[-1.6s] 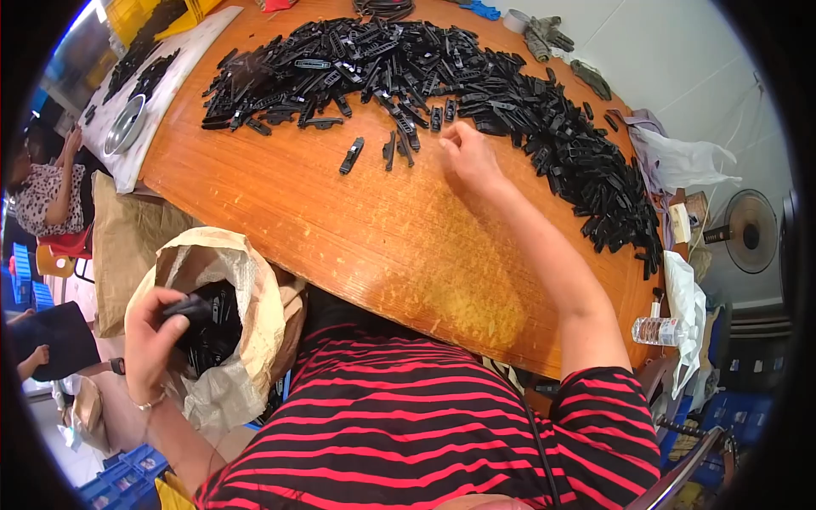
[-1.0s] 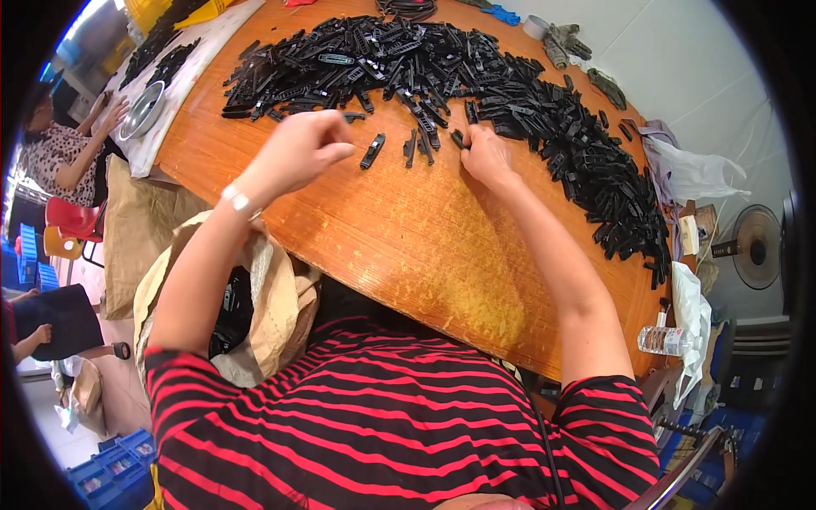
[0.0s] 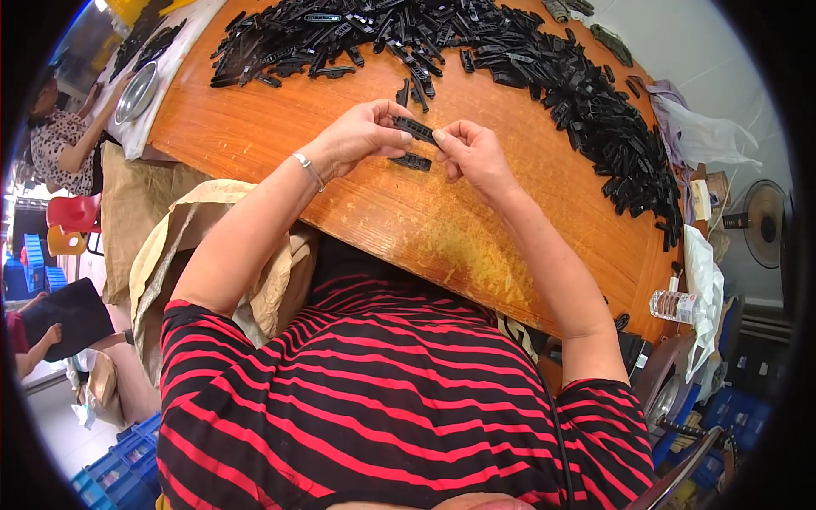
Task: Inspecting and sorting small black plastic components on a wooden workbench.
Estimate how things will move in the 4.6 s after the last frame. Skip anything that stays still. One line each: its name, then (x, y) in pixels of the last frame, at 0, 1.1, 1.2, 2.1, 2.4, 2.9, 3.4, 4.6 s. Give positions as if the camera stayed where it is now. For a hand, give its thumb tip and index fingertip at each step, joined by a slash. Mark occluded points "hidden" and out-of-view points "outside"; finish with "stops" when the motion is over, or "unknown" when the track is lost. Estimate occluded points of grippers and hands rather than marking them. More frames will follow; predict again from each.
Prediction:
black plastic clip base: (411, 162) (413, 165) (412, 166) (423, 168) (437, 175) (238, 239) (230, 260) hidden
black plastic clip lever: (416, 130) (415, 159) (414, 160) (423, 160) (438, 164) (235, 221) (229, 253) hidden
left hand: (409, 130)/(410, 122) (407, 152)/(393, 151) (408, 156)/(394, 154) (415, 169)/(407, 163) (424, 175)/(418, 159) (228, 250)/(225, 214) (236, 262)/(222, 244) (416, 102)/(419, 79)
right hand: (436, 130)/(436, 138) (425, 158)/(440, 160) (424, 161)/(440, 163) (438, 163)/(453, 158) (444, 176)/(457, 162) (434, 203)/(438, 179) (430, 206)/(430, 198) (418, 217)/(418, 213)

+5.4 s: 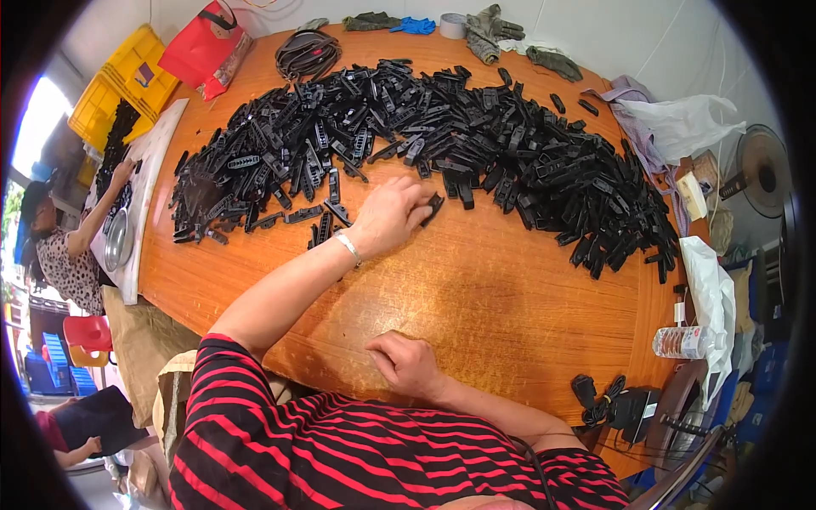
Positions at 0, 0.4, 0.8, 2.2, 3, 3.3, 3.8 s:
black plastic clip base: (432, 209) (432, 272) stops
bunch of black plastic parts: hidden hidden hidden (406, 99) (412, 93) (423, 131) (416, 210)
left hand: (423, 204)/(425, 187) (438, 166)/(428, 139) (429, 191)/(428, 182) (375, 169)/(374, 159) (437, 99)/(424, 78) (448, 143)/(439, 123) (414, 221)/(420, 187)

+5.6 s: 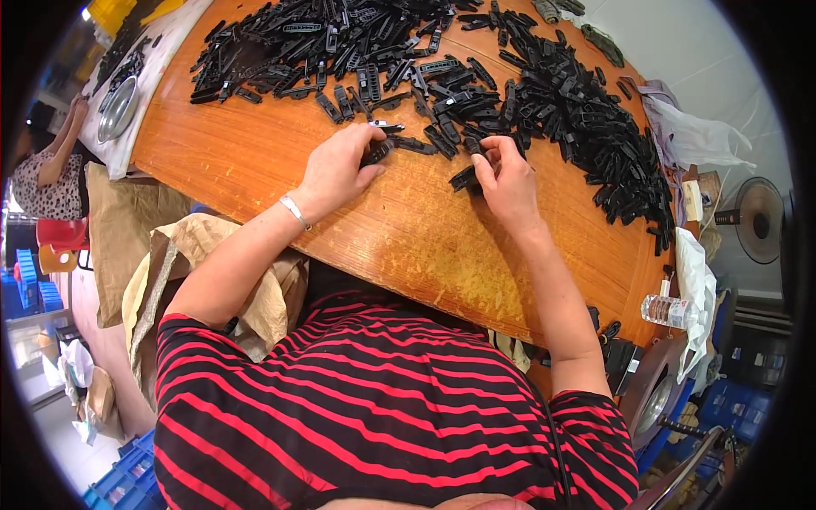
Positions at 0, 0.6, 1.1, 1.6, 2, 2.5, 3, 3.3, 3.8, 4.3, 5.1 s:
black plastic clip base: (464, 178) (390, 210) (393, 213) (397, 214) (396, 213) (395, 231) (219, 314) hidden hidden hidden hidden
black plastic clip lever: (376, 153) (381, 172) (396, 199) (398, 207) (397, 206) (394, 225) (218, 309) hidden hidden hidden hidden
black plastic clip base: hidden (468, 176) (468, 176) (468, 176) (468, 176) (468, 176) (467, 175) (420, 189) (382, 199) (395, 198) (392, 203)
black plastic clip lever: hidden hidden hidden (336, 150) (336, 150) (336, 150) (336, 150) (336, 150) (343, 142) (398, 170) (392, 197)
left hand: (380, 167)/(373, 151) (387, 159)/(373, 160) (388, 183)/(380, 182) (381, 199)/(370, 198) (381, 200)/(364, 198) (371, 217)/(363, 215) (197, 303)/(191, 302) (251, 164)/(244, 168) (338, 151)/(334, 134) (397, 156)/(385, 155) (386, 188)/(371, 190)
right hand: (477, 156)/(484, 146) (408, 194)/(413, 191) (410, 200)/(412, 205) (409, 206)/(417, 210) (406, 205)/(421, 206) (419, 218)/(429, 220) (474, 194)/(480, 182) (422, 198)/(434, 185) (397, 202)/(400, 193) (406, 169)/(403, 168) (402, 192)/(416, 196)

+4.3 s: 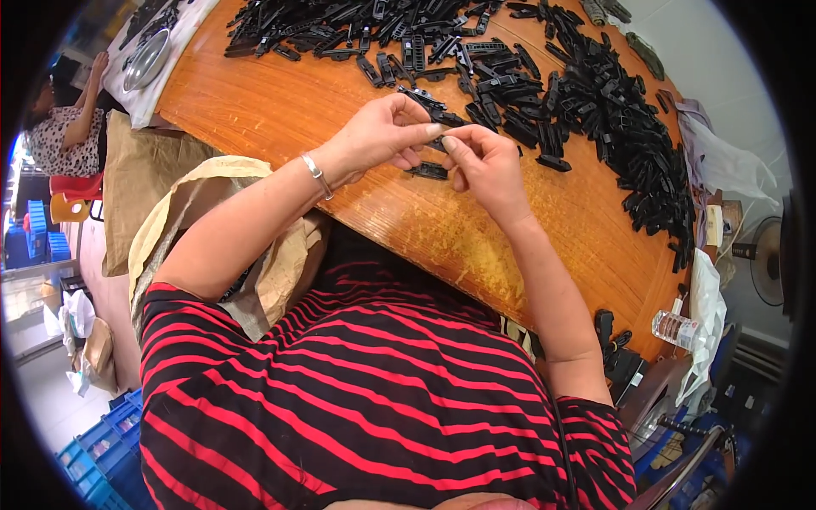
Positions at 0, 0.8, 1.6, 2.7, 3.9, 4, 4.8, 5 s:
black plastic clip base: (430, 170) (425, 175) (335, 202) hidden hidden hidden hidden hidden
black plastic clip lever: (436, 142) (425, 169) (341, 193) hidden hidden hidden hidden hidden
black plastic clip base: (517, 166) (517, 166) (504, 157) (426, 179) (430, 184) (430, 184) (206, 246) hidden
black plastic clip lever: (419, 110) (419, 110) (419, 110) (424, 108) (431, 177) (431, 177) (208, 241) hidden
left hand: (437, 127)/(424, 126) (419, 160)/(404, 160) (303, 187)/(275, 184) (419, 125)/(412, 108) (418, 172)/(401, 171) (418, 174)/(401, 171) (186, 238)/(169, 238) (193, 223)/(189, 220)
right hand: (444, 142)/(441, 141) (435, 166)/(448, 172) (496, 158)/(504, 149) (437, 166)/(451, 146) (443, 174)/(455, 176) (443, 175)/(457, 176) (479, 133)/(492, 122) (478, 134)/(491, 127)

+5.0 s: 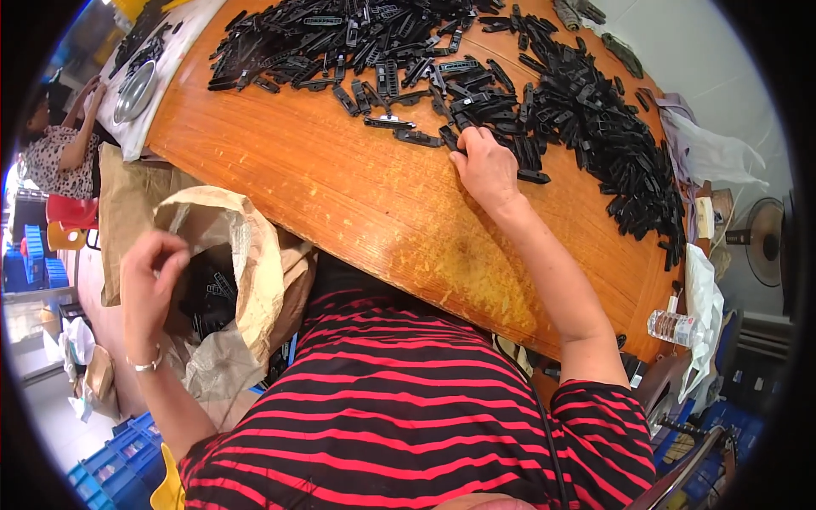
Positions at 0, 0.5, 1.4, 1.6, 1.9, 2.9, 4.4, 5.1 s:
black plastic clip base: (450, 138) (406, 197) (412, 201) (412, 201) (412, 200) hidden hidden hidden
black plastic clip lever: (418, 138) (430, 143) (418, 194) (414, 196) (411, 195) hidden hidden hidden
black clip lever with metal spring: (389, 122) (389, 122) (389, 122) (389, 122) (389, 122) (389, 122) (411, 193) (410, 198)
black plastic clip base: hidden (465, 130) (465, 130) (465, 130) (465, 130) (463, 126) (408, 202) (410, 205)
left hand: (184, 256)/(180, 253) (412, 138)/(412, 129) (410, 174)/(401, 177) (410, 180)/(400, 181) (406, 184)/(394, 180) (186, 277)/(176, 272) (402, 186)/(391, 187) (399, 195)/(383, 194)
right hand: (455, 153)/(467, 145) (419, 207)/(427, 202) (432, 192)/(436, 197) (429, 193)/(435, 197) (424, 194)/(435, 200) (462, 139)/(471, 124) (427, 187)/(437, 193) (422, 195)/(436, 196)

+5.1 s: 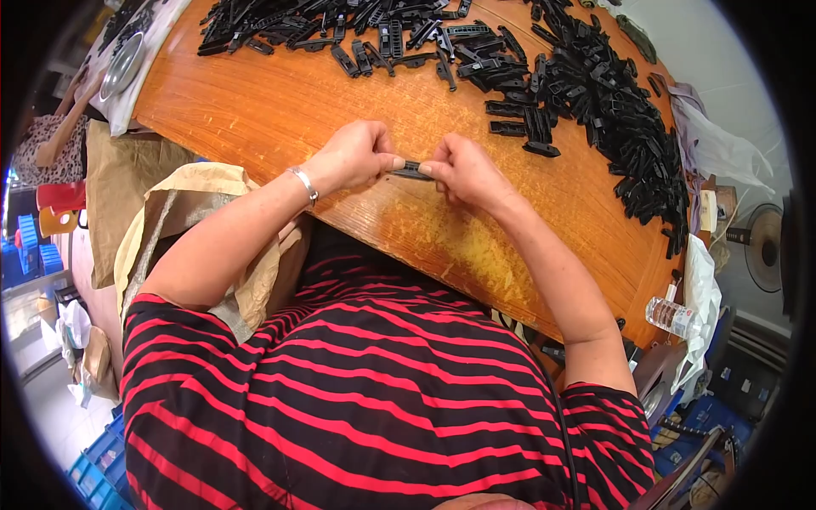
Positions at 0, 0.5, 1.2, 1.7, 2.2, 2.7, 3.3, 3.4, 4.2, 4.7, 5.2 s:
black clip lever with metal spring: (412, 166) (398, 188) hidden hidden hidden hidden hidden hidden hidden hidden hidden
black plastic clip base: (412, 173) (398, 195) hidden hidden hidden hidden hidden hidden hidden hidden hidden
black plastic clip base: (507, 129) (507, 129) (423, 140) (389, 160) (402, 163) (402, 163) (403, 164) (402, 164) hidden hidden hidden
black plastic clip lever: (344, 61) (344, 61) (344, 61) (339, 72) (405, 108) (402, 155) (402, 157) (402, 157) hidden hidden hidden
black plastic clip base: (541, 149) (541, 149) (541, 149) (541, 149) (541, 149) (541, 149) (541, 149) (541, 149) (500, 127) (402, 156) (402, 165)
black plastic clip lever: (361, 57) (361, 57) (361, 57) (361, 57) (361, 57) (361, 57) (361, 57) (361, 57) (361, 57) (361, 62) (383, 96)
left hand: (400, 162)/(383, 161) (373, 180)/(360, 172) (249, 99)/(244, 94) (329, 63)/(336, 59) (396, 113)/(400, 103) (391, 144)/(384, 142) (388, 151)/(374, 149) (387, 153)/(371, 149) (182, 250)/(179, 247) (340, 59)/(349, 50) (354, 97)/(357, 86)
right hand: (424, 162)/(439, 164) (438, 164)/(452, 160) (432, 145)/(439, 142) (401, 159)/(405, 154) (428, 110)/(419, 117) (416, 153)/(427, 158) (414, 154)/(430, 156) (415, 155)/(433, 155) (501, 131)/(509, 123) (412, 146)/(419, 147) (412, 128)/(416, 112)

